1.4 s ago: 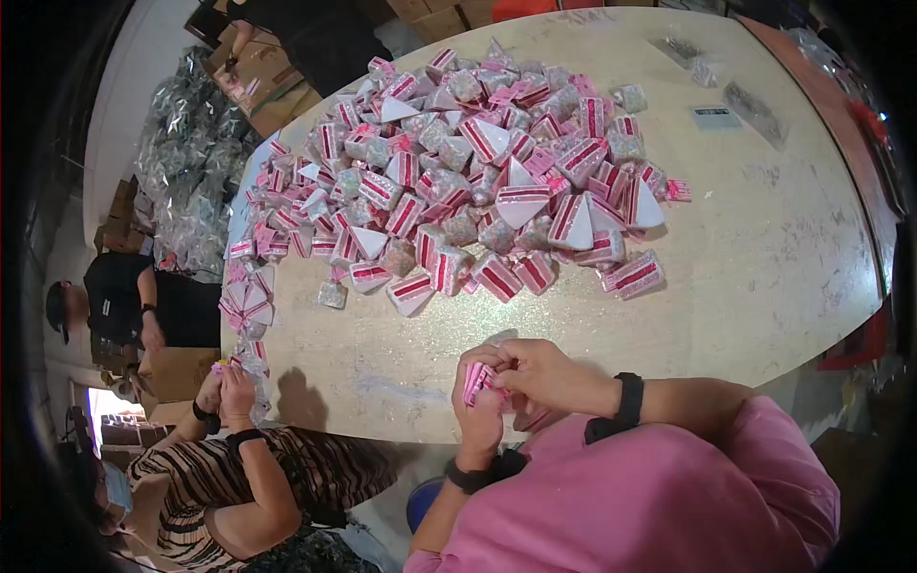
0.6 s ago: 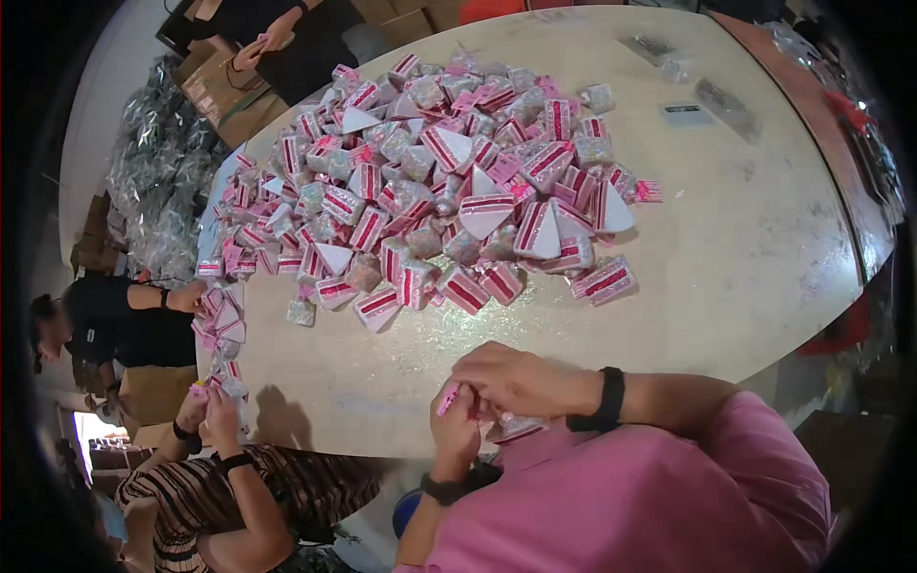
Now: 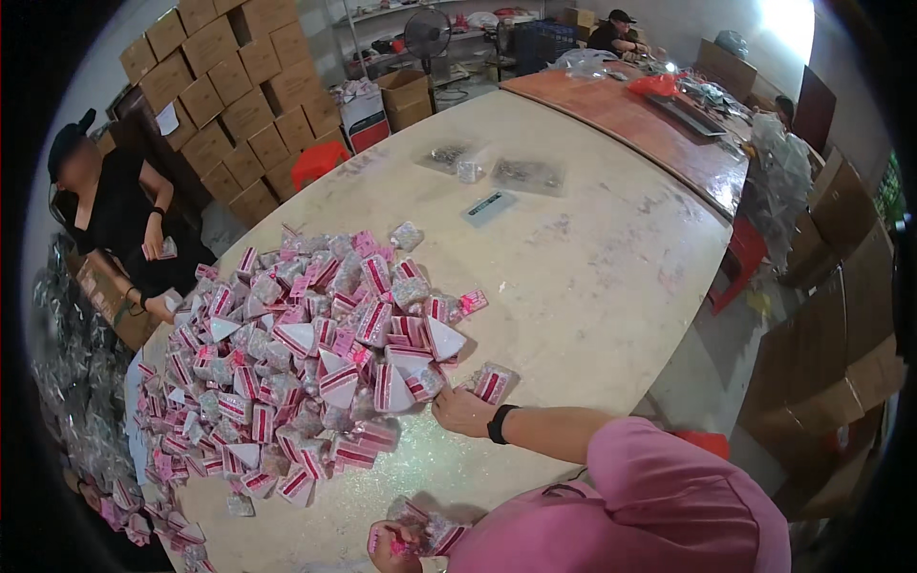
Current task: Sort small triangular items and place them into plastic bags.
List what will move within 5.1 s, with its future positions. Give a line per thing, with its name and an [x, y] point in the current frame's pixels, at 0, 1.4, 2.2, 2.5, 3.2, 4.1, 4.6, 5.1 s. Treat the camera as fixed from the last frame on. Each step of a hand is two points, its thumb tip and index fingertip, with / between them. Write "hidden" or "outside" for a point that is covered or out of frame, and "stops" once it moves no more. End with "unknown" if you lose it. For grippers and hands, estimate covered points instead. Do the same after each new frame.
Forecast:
bunch of tagged cake-slice ornaments: [415, 533] [395, 545] [396, 545] [395, 542] [391, 543] [340, 527] [351, 539] [373, 545]
pink striped cake-slice ornament: [491, 384] [471, 535] [462, 540] [460, 537] [457, 540] [419, 521] hidden hidden
pink striped cake-slice ornament: [377, 434] [377, 434] [377, 434] [422, 483] [391, 500] [391, 500] [391, 500] [443, 477]
pink striped cake-slice ornament: [391, 388] [391, 388] [391, 388] [391, 388] [447, 375] stops
left hand: [389, 529]/[399, 528] [368, 533]/[378, 513] [370, 540]/[380, 542] [367, 537]/[381, 541] [362, 538]/[378, 542] [349, 539]/[335, 525] [348, 555]/[338, 524] [345, 548]/[348, 545]
right hand: [450, 414]/[448, 404] [365, 524]/[360, 522] [443, 477]/[424, 472] [426, 442]/[418, 439] [431, 412]/[416, 400] [391, 529]/[341, 502] [360, 556]/[311, 538] [405, 444]/[394, 436]

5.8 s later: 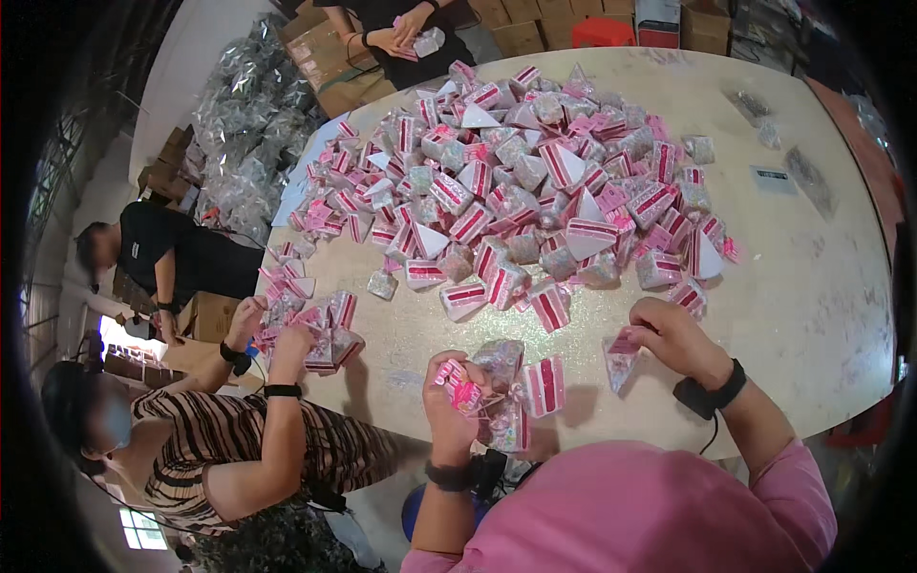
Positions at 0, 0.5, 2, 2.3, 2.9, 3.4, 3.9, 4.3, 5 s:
bunch of tagged cake-slice ornaments: [499, 393] [503, 366] [534, 433] [509, 442] [471, 504] [460, 510] [440, 461] [463, 433] [480, 423]
pink striped cake-slice ornament: [620, 362] [559, 463] hidden hidden hidden hidden hidden hidden hidden
left hand: [437, 375]/[467, 363] [441, 336]/[474, 332] [545, 399]/[542, 374] [503, 382]/[503, 368] [440, 451]/[440, 440] [446, 463]/[441, 447] [465, 454]/[432, 426] [498, 429]/[468, 397] [509, 407]/[488, 373]
right hand: [632, 337]/[639, 328] [550, 447]/[544, 433] [519, 414]/[483, 377] [502, 420]/[447, 396] [461, 485]/[402, 481] [440, 498]/[389, 493] [463, 462]/[434, 418] [473, 446]/[455, 399] [488, 412]/[472, 373]

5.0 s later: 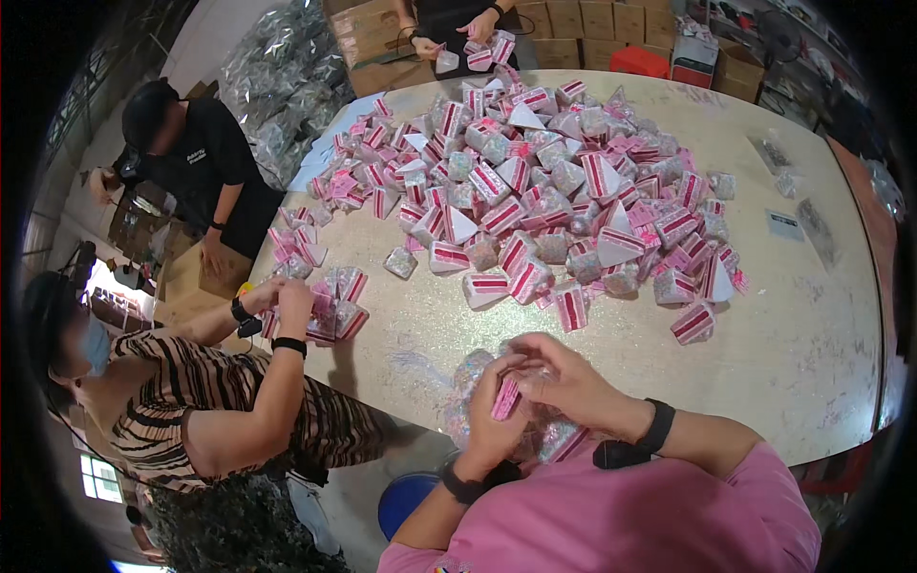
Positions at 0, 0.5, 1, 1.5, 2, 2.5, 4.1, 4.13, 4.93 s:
bunch of tagged cake-slice ornaments: [509, 405] [522, 409] [491, 423] [403, 488] [405, 500] [418, 487] [436, 460] [437, 458] [444, 453]
left hand: [538, 393]/[521, 356] [545, 409]/[546, 376] [510, 431]/[506, 418] [384, 495]/[385, 488] [387, 503]/[389, 498] [403, 496]/[406, 484] [425, 463]/[432, 457] [426, 463]/[433, 456] [435, 453]/[441, 443]
right hand: [523, 393]/[509, 352] [533, 398]/[516, 391] [504, 422]/[499, 410] [484, 386]/[481, 384] [472, 412]/[450, 388] [462, 411]/[445, 386] [504, 336]/[508, 338] [505, 336]/[509, 338] [516, 331]/[516, 332]

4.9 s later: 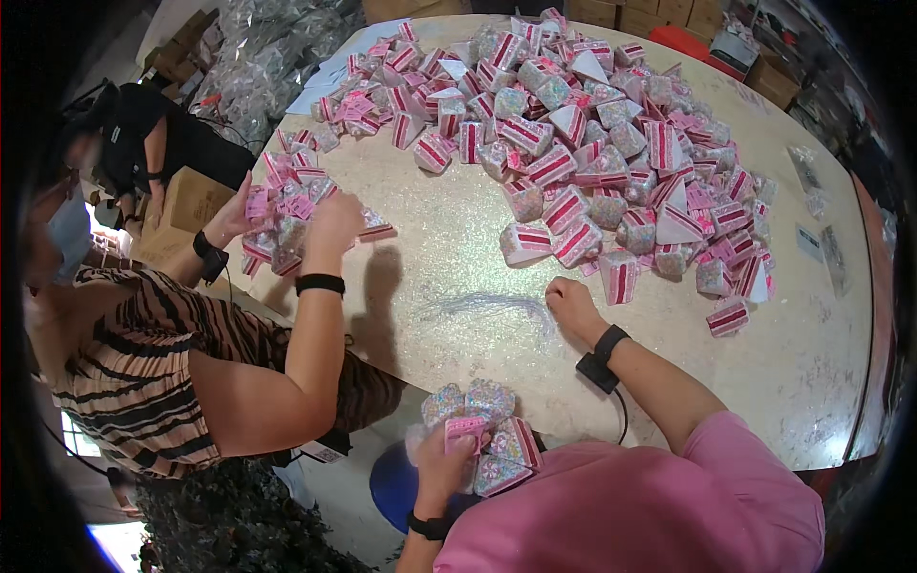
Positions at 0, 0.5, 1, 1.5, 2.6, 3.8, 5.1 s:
bunch of tagged cake-slice ornaments: [477, 435] [484, 429] [487, 425] [496, 422] [660, 382] [693, 409] [698, 399]
thin silver tie string: [542, 302] [548, 301] [551, 301] [586, 310] [697, 332] [759, 372] [725, 362]
left hand: [469, 436]/[473, 423] [478, 431]/[478, 418] [477, 425]/[481, 414] [484, 429]/[486, 415] [669, 376]/[667, 363] [718, 377]/[719, 361] [720, 379]/[723, 362]
right hand: [551, 295]/[550, 296] [549, 301]/[552, 295] [554, 299]/[553, 300] [592, 311]/[590, 314] [715, 359]/[707, 331] [765, 376]/[763, 375] [726, 377]/[731, 366]

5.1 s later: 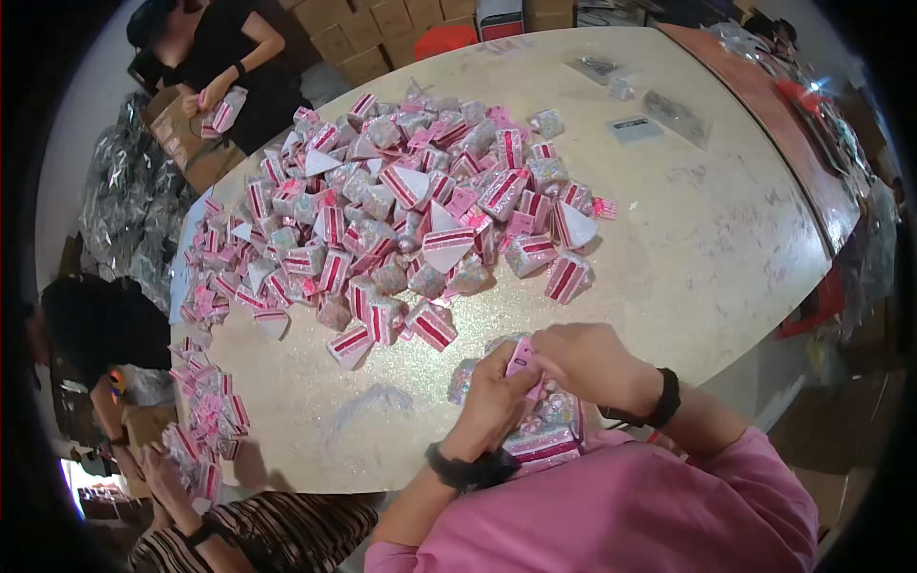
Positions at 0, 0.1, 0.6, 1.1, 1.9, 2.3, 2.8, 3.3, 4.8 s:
bunch of tagged cake-slice ornaments: [526, 401] [519, 393] [484, 410] [495, 415] [491, 413] [491, 408] [495, 409] [498, 408] [537, 372]
thin silver tie string: [533, 351] [524, 350] [478, 346] [470, 376] [493, 366] [528, 356] [542, 364] [551, 376] [529, 402]
left hand: [540, 368]/[542, 346] [515, 373]/[520, 358] [436, 420]/[450, 409] [455, 418]/[465, 407] [454, 418]/[456, 380] [443, 416]/[448, 381] [451, 418]/[452, 386] [455, 414]/[456, 384] [497, 375]/[508, 365]
right hand: [544, 363]/[544, 349] [549, 326]/[550, 311] [490, 351]/[476, 339] [481, 377]/[481, 369] [508, 360]/[506, 353] [539, 363]/[539, 361] [557, 371]/[557, 372] [560, 379]/[563, 381] [541, 479]/[545, 472]

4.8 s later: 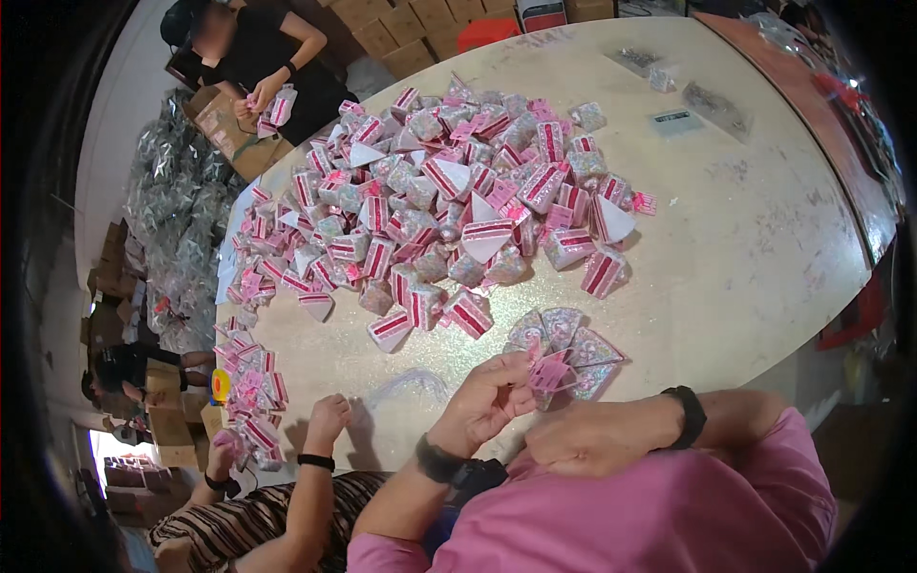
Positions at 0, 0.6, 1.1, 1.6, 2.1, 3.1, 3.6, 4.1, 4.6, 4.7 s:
bunch of tagged cake-slice ornaments: [563, 364] [529, 367] [536, 391] [534, 367] [536, 370] [536, 359] [533, 362] [534, 363] [532, 375] [532, 375]
thin silver tie string: [550, 393] [519, 375] [504, 373] [495, 384] [498, 384] [500, 368] [503, 363] [502, 358] stops
left hand: [523, 364]/[536, 355] [498, 378]/[500, 368] [512, 384]/[511, 383] [485, 376]/[483, 381] [492, 382]/[488, 388] [485, 364]/[499, 369] [495, 363]/[507, 368] stops
right hand: [549, 470]/[555, 463] [550, 398]/[555, 397] [512, 370]/[518, 363] [502, 386]/[499, 383] [504, 381]/[505, 383] [507, 379]/[510, 365] [511, 368]/[517, 362] [512, 363]/[517, 358] [519, 349]/[518, 351] [519, 348]/[517, 349]

